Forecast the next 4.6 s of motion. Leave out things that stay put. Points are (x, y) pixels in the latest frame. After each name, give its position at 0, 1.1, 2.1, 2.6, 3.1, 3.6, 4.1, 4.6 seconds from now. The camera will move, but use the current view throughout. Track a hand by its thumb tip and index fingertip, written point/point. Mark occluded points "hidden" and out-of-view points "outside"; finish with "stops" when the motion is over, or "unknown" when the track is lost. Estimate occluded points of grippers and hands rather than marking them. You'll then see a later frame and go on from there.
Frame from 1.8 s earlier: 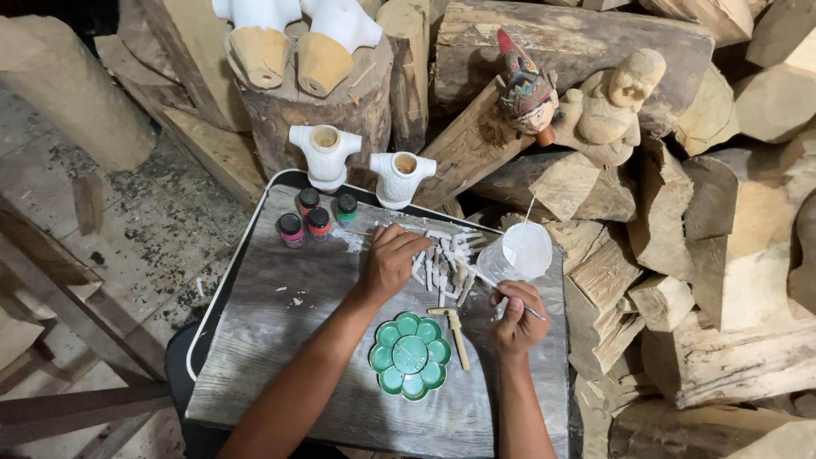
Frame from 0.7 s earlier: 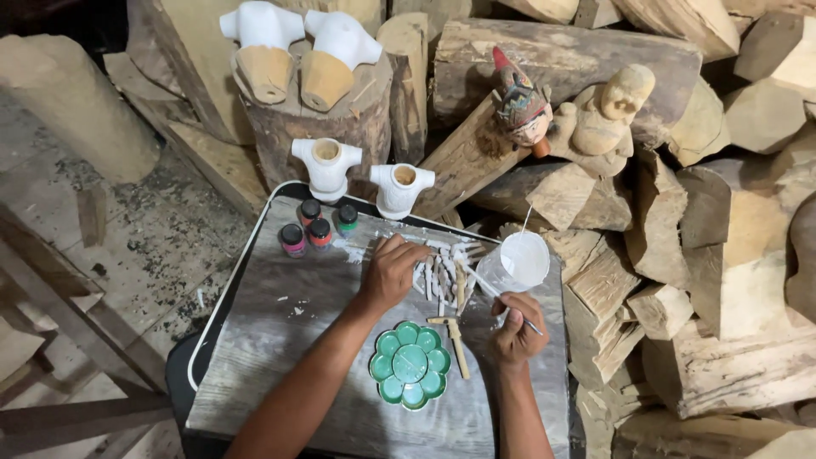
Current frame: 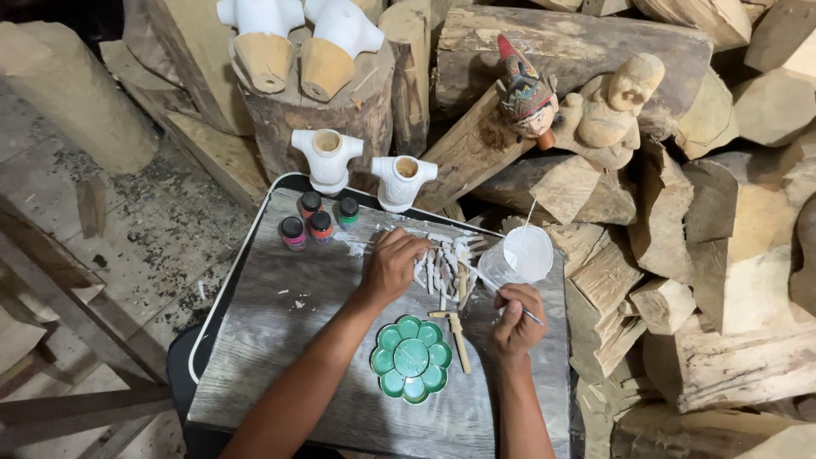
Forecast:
right hand: (518, 300)/(501, 293) (526, 298)/(506, 293) (534, 299)/(512, 295) (536, 298)/(516, 294) (529, 296)/(510, 292) stops

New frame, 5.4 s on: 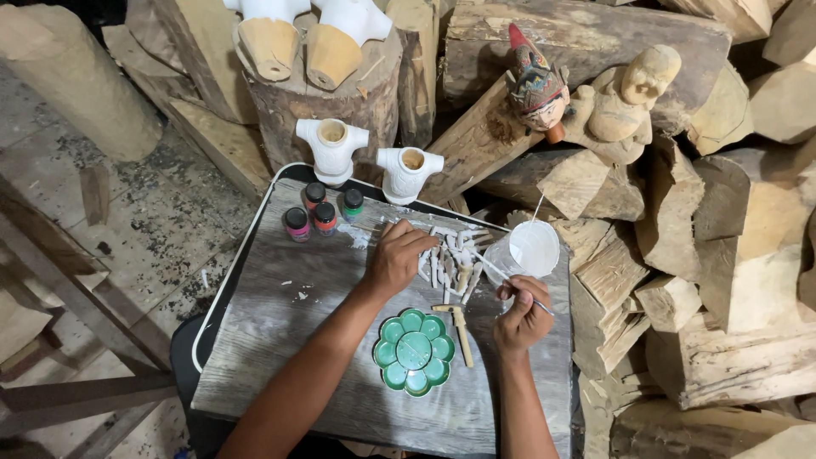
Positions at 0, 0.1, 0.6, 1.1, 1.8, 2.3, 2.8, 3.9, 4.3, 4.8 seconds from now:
thin paintbrush: (510, 282) (510, 283) (511, 285) (514, 286) (516, 294) (521, 297) (508, 283) (500, 291) (508, 286) (507, 283)
right hand: (531, 292)/(513, 285) (530, 293)/(511, 287) (531, 290)/(510, 288) (531, 288)/(511, 285) (533, 297)/(511, 295) (540, 303)/(519, 298) (525, 291)/(507, 286) (509, 297)/(494, 290) (523, 293)/(506, 290) (519, 290)/(502, 285)

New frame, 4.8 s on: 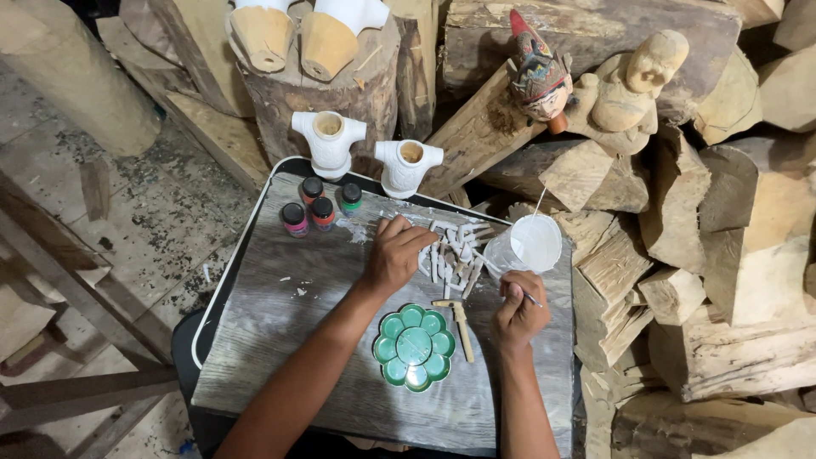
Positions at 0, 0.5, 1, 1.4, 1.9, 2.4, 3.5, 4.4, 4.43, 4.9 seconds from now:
thin paintbrush: (507, 278) (510, 283) (510, 289) (506, 290) (557, 268) (563, 270) (524, 285) (519, 289) (519, 290) (477, 291)
jointed wooden puppet arm: (464, 272) (464, 272) (464, 272) (464, 272) (464, 272) (462, 256) (464, 261) (460, 252) stops
left hand: (421, 236)/(439, 241) (423, 234)/(438, 240) (424, 234)/(439, 241) (424, 234)/(438, 241) (431, 235)/(437, 234) (435, 241)/(441, 245) (446, 261)/(449, 261) (434, 248)/(447, 250) (433, 247)/(447, 248) (432, 238)/(448, 232)
right hand: (520, 285)/(503, 280) (525, 290)/(507, 285) (521, 295)/(504, 291) (518, 296)/(499, 293) (563, 268)/(555, 268) (575, 274)/(562, 268) (540, 291)/(519, 287) (535, 296)/(517, 293) (530, 296)/(513, 293) (467, 292)/(463, 287)

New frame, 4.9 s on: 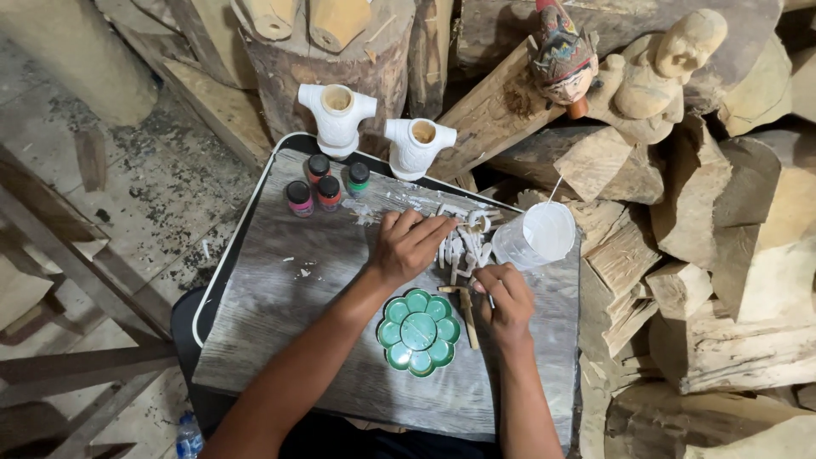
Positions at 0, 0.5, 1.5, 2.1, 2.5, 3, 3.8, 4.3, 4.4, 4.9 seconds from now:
thin paintbrush: (485, 280) (484, 271) (497, 268) (501, 266) (505, 260) (530, 281) (566, 251) (577, 256) (574, 261) (523, 265)
left hand: (442, 225)/(458, 219) (439, 220)/(453, 214) (439, 217)/(449, 213) (438, 217)/(450, 215) (435, 216)/(449, 213) (437, 215)/(448, 210) (439, 219)/(441, 219) (435, 218)/(444, 213) stops
right hand: (475, 281)/(470, 276) (478, 266)/(473, 264) (490, 274)/(485, 273) (494, 270)/(488, 269) (503, 271)/(494, 266) (528, 287)/(519, 280) (568, 248)/(559, 249) (585, 261)/(573, 253) (591, 271)/(580, 259) (528, 287)/(521, 268)

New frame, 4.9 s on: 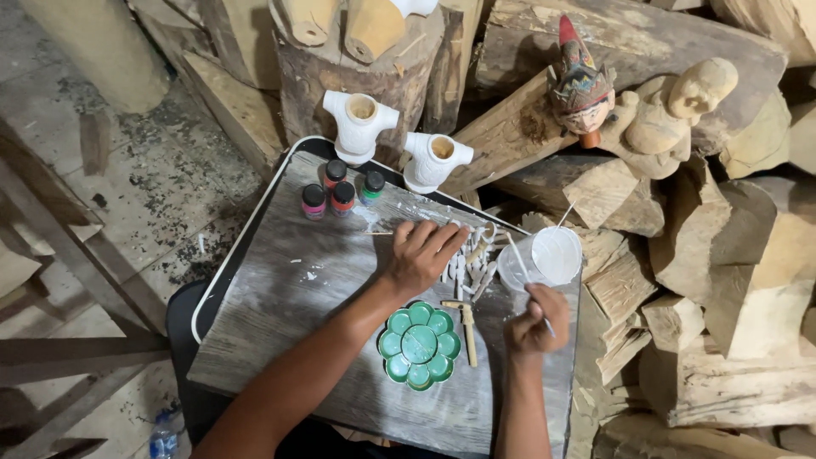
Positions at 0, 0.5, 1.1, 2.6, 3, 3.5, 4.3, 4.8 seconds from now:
thin paintbrush: (532, 284) (509, 281) (512, 275) (598, 310) (545, 301) (542, 298) (543, 297) (549, 302)
jointed wooden puppet arm: (479, 249) (480, 249) (481, 247) (492, 274) (491, 283) stops
left hand: (458, 233)/(467, 230) (458, 233)/(466, 232) (460, 232)/(471, 230) (489, 275)/(490, 273) (490, 276)/(492, 279) stops
right hand: (537, 307)/(528, 288) (510, 295)/(502, 280) (516, 286)/(505, 276) (616, 319)/(594, 304) (578, 302)/(553, 305) (568, 294)/(547, 303) (572, 294)/(549, 303) (578, 300)/(556, 307)

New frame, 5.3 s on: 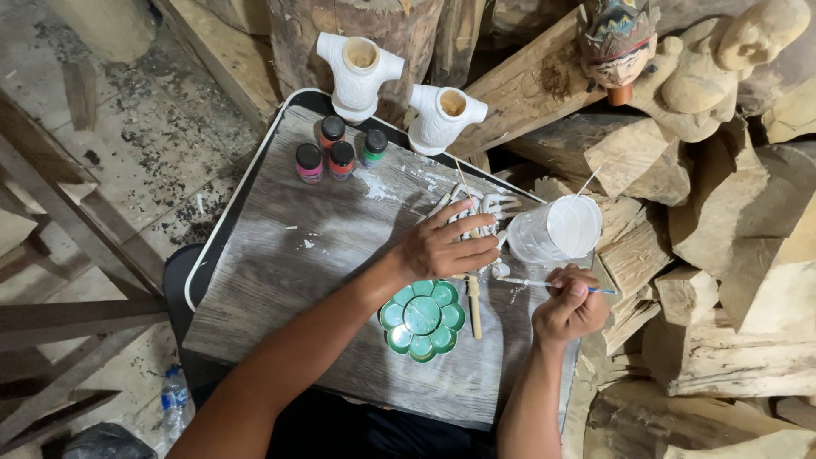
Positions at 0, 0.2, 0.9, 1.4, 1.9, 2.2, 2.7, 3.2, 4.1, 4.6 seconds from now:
thin paintbrush: (556, 284) (564, 282) (540, 285) (554, 297) (569, 285) (550, 285) (551, 293) (554, 295) (592, 248) (603, 253)
left hand: (499, 251)/(499, 251) (498, 251)/(498, 251) (500, 250)/(499, 248) (497, 247)/(496, 249) (498, 248)/(498, 249) (498, 247)/(496, 248) (498, 249)/(495, 248) (499, 245)/(494, 244) (468, 207)/(478, 201) (467, 204)/(472, 200)
right hand: (586, 285)/(561, 286) (597, 286)/(571, 286) (548, 287)/(530, 290) (574, 308)/(549, 302) (607, 291)/(576, 286) (586, 296)/(558, 292) (566, 296)/(542, 294) (574, 300)/(549, 296) (589, 246)/(579, 238) (615, 261)/(603, 253)

